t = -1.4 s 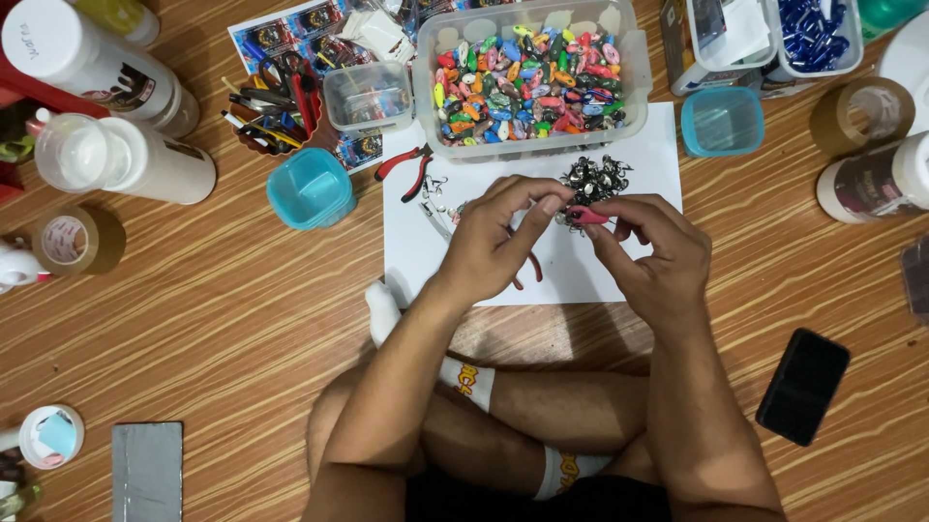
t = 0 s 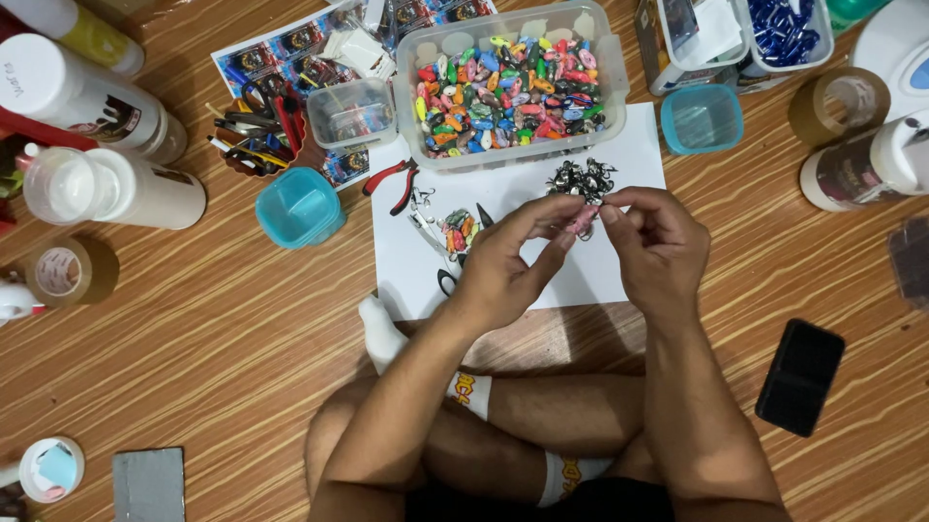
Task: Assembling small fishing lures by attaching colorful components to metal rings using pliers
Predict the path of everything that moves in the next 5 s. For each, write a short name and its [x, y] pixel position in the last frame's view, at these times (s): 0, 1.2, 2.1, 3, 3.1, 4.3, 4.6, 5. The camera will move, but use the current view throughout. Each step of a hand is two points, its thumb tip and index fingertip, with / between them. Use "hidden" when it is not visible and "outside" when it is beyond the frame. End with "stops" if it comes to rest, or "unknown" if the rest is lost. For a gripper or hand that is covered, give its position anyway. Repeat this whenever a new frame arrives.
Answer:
pink lure body: [582, 220] [558, 213] [548, 211] [557, 236] [555, 241] [555, 238] [554, 241] [557, 232]
left hand: [575, 235]/[581, 203] [561, 226]/[528, 227] [540, 212]/[507, 222] [548, 234]/[554, 216] [544, 238]/[558, 221] [558, 254]/[563, 227] [555, 254]/[564, 228] [546, 232]/[554, 205]
right hand: [607, 207]/[612, 197] [575, 219]/[562, 213] [569, 230]/[578, 222] [567, 232]/[565, 226] [562, 235]/[558, 230] [581, 249]/[587, 233] [571, 260]/[582, 238] [560, 255]/[581, 237]

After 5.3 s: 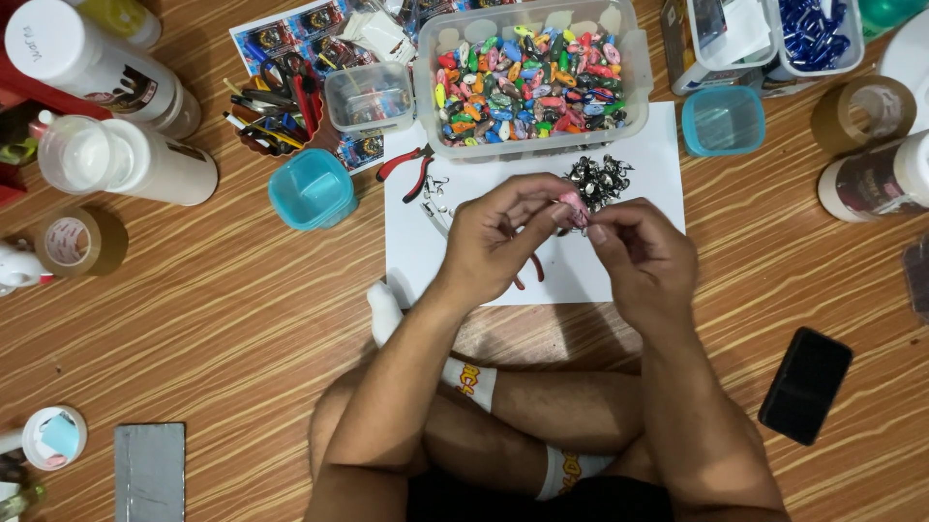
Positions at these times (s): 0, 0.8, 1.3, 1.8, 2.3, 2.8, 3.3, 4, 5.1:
pink lure body: [575, 209] [580, 209] [592, 204] [584, 226] [581, 234] [580, 233] [581, 236] [579, 235] [517, 183]
red-handled needle-nose pliers: [528, 262] [528, 262] [528, 262] [528, 262] [528, 262] [528, 262] [528, 262] [528, 262] [516, 235]
left hand: [565, 215]/[569, 187] [584, 224]/[578, 194] [592, 220]/[589, 183] [584, 240]/[585, 201] [578, 243]/[589, 218] [568, 243]/[575, 206] [568, 242]/[576, 211] [573, 248]/[569, 218] [531, 203]/[524, 165]
right hand: [594, 231]/[593, 227] [597, 212]/[593, 217] [619, 208]/[610, 210] [597, 246]/[607, 225] [592, 248]/[604, 229] [587, 257]/[613, 238] [585, 259]/[613, 243] [583, 252]/[601, 238] [513, 263]/[536, 237]

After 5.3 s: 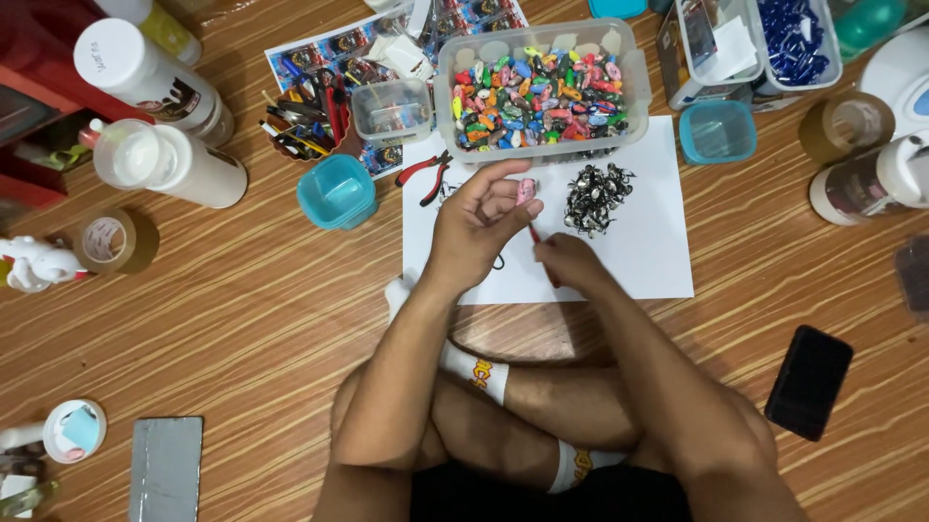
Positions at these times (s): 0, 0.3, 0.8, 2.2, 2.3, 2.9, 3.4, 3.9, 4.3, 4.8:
pink lure body: [525, 191] [545, 189] [568, 207] [578, 238] [578, 239] [564, 215] [582, 233] stops
red-handled needle-nose pliers: [540, 244] [628, 179] [652, 216] [660, 223] [661, 224] [666, 191] [674, 256] [672, 271] [649, 294] [649, 287]
left hand: [539, 208]/[528, 166] [557, 213]/[552, 170] [571, 227]/[581, 194] [574, 260]/[601, 228] [574, 262]/[602, 228] [565, 233]/[563, 189] [585, 248]/[587, 219] [578, 250]/[579, 210] [566, 242]/[576, 211] [568, 245]/[575, 213]
right hand: [522, 254]/[548, 276] [615, 212]/[626, 210] [670, 234]/[655, 219] [666, 227]/[681, 225] [668, 228]/[681, 226] [650, 206]/[648, 196] [595, 242]/[599, 221] [593, 250]/[604, 228] [580, 261]/[601, 245] [583, 254]/[602, 242]

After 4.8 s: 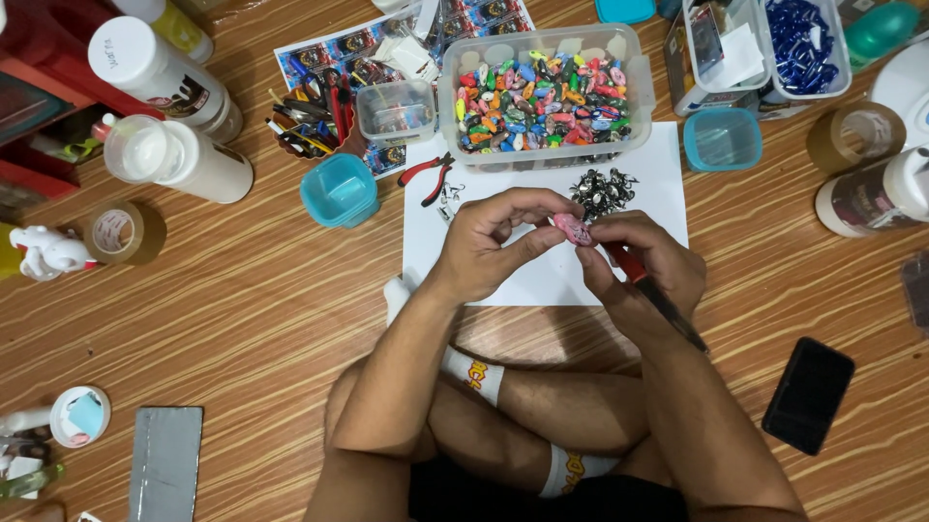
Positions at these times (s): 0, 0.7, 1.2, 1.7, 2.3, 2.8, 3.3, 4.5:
pink lure body: [573, 229] [559, 216] [566, 219] [569, 226] [533, 173] [534, 195] [521, 188] [529, 183]
red-handled needle-nose pliers: [643, 281] [631, 295] [630, 284] [632, 288] [585, 239] [545, 244] [560, 253] [560, 253]
left hand: [563, 236]/[570, 205] [550, 226]/[549, 196] [554, 225]/[562, 192] [556, 236]/[564, 204] [524, 178]/[528, 154] [538, 207]/[541, 187] [513, 198]/[525, 173] [520, 225]/[529, 210]
right hand: [579, 248]/[598, 236] [585, 249]/[587, 231] [578, 245]/[592, 215] [583, 247]/[595, 226] [581, 236]/[578, 233] [546, 266]/[560, 247] [570, 247]/[571, 240] [589, 242]/[591, 236]

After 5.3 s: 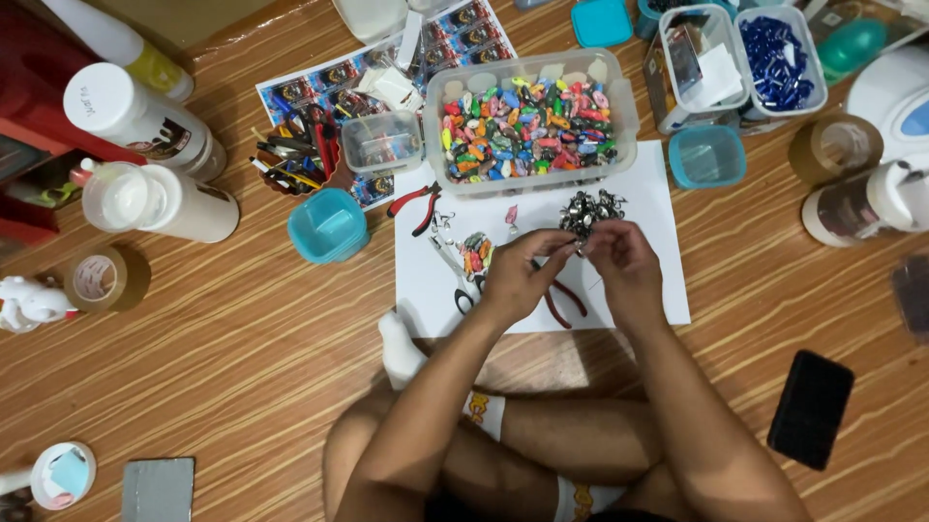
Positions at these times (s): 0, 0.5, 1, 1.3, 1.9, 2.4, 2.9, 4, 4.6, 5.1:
metal hook with spinner blade: [579, 248] [553, 230] [562, 237] [564, 238] [571, 239] [555, 254] [561, 243] [655, 232] [628, 244] [553, 241]
left hand: [572, 251]/[575, 237] [550, 236]/[538, 212] [551, 233]/[549, 214] [550, 233]/[548, 213] [563, 247]/[553, 225] [547, 246]/[550, 246] [563, 247]/[563, 238] [522, 168]/[520, 154] [519, 164]/[521, 149] [549, 243]/[543, 226]
right hand: [585, 246]/[590, 227] [614, 231]/[598, 208] [649, 243]/[634, 243] [646, 245]/[630, 243] [577, 244]/[576, 228] [566, 253]/[563, 243] [573, 250]/[564, 238] [659, 197]/[660, 191] [643, 199]/[637, 190] [557, 247]/[560, 228]

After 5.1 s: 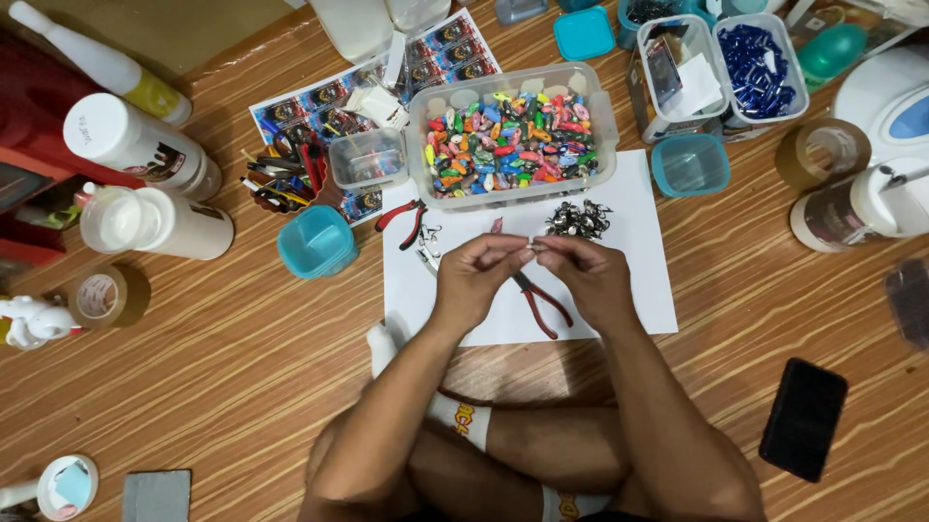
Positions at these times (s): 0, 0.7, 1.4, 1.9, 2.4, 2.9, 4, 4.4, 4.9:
metal hook with spinner blade: [539, 255] [542, 266] [540, 271] [542, 284] [538, 286] [537, 305] [548, 290] [529, 282] [543, 275]
pale brownish lure body: [530, 248] [534, 260] [524, 271] [537, 268] [535, 276] [514, 286] [521, 272] [522, 271] [530, 268]
left hand: [532, 258]/[526, 240] [530, 272]/[529, 259] [520, 279]/[520, 270] [536, 283]/[538, 258] [531, 287]/[533, 263] [512, 280]/[517, 286] [492, 256]/[515, 244] [509, 259]/[508, 245] [529, 282]/[529, 256]
right hand: [542, 261]/[545, 241] [545, 268]/[545, 257] [549, 266]/[549, 259] [551, 269]/[545, 265] [547, 281]/[538, 273] [551, 282]/[543, 278] [584, 265]/[568, 257] [544, 285]/[555, 259] [544, 279]/[548, 266]

